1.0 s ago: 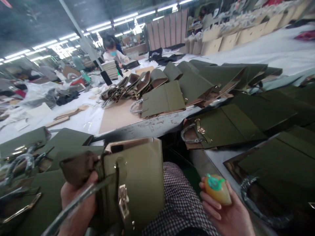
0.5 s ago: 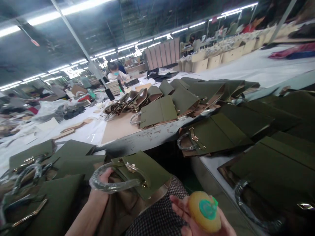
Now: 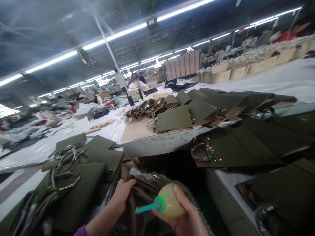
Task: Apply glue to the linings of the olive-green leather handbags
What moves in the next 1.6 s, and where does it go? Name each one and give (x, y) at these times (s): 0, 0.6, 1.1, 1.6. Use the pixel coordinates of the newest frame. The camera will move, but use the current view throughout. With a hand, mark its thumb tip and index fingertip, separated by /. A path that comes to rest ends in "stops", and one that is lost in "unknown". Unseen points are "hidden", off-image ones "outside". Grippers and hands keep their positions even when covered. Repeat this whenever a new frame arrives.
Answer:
olive-green leather handbag: (146, 190) (148, 204) (149, 194) (153, 189)
yellow glue bottle with green nozzle: (168, 201) (187, 193) (184, 188) (180, 185)
right hand: (173, 188)/(163, 188) (184, 179)/(178, 185) (182, 176)/(168, 180) (182, 172)/(168, 175)

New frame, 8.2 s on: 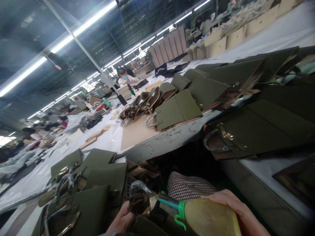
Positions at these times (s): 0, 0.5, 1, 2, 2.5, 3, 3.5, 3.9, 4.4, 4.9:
olive-green leather handbag: (150, 220) (150, 219) (152, 210) (160, 208) (159, 213) (160, 219) (163, 228) (164, 227) hidden hidden
yellow glue bottle with green nozzle: hidden hidden (228, 191) (220, 194) (210, 184) (223, 202) (235, 222) (237, 229) (233, 223) (250, 203)
left hand: (137, 204)/(140, 203) (134, 195)/(139, 194) (164, 187)/(168, 191) (169, 176)/(174, 183) (167, 178)/(171, 186) (165, 180)/(169, 180) (164, 183)/(169, 181) (164, 184)/(169, 179) unknown

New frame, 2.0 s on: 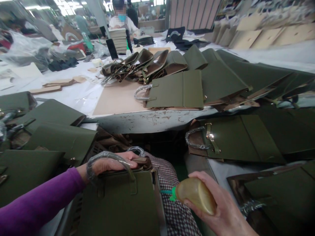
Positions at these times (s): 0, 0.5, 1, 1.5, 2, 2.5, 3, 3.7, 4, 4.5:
olive-green leather handbag: (123, 200) (120, 204) (120, 207) (121, 212) (122, 212) hidden hidden (136, 202) (136, 203) (137, 205)
yellow glue bottle with green nozzle: (194, 195) (189, 184) (193, 201) (195, 218) (192, 221) (190, 215) (214, 204) (193, 180) (194, 187) (195, 188)
left hand: (147, 166)/(149, 171) (143, 167)/(144, 172) (139, 167)/(143, 165) (137, 168)/(142, 164) (136, 168)/(144, 163) unknown
right hand: (186, 195)/(188, 177) (181, 184)/(189, 169) (185, 203)/(189, 184) (189, 221)/(189, 198) (184, 226)/(183, 203) (187, 216)/(186, 199) (215, 194)/(208, 196) (188, 178)/(192, 170) (188, 186)/(190, 178) (188, 187)/(193, 177)

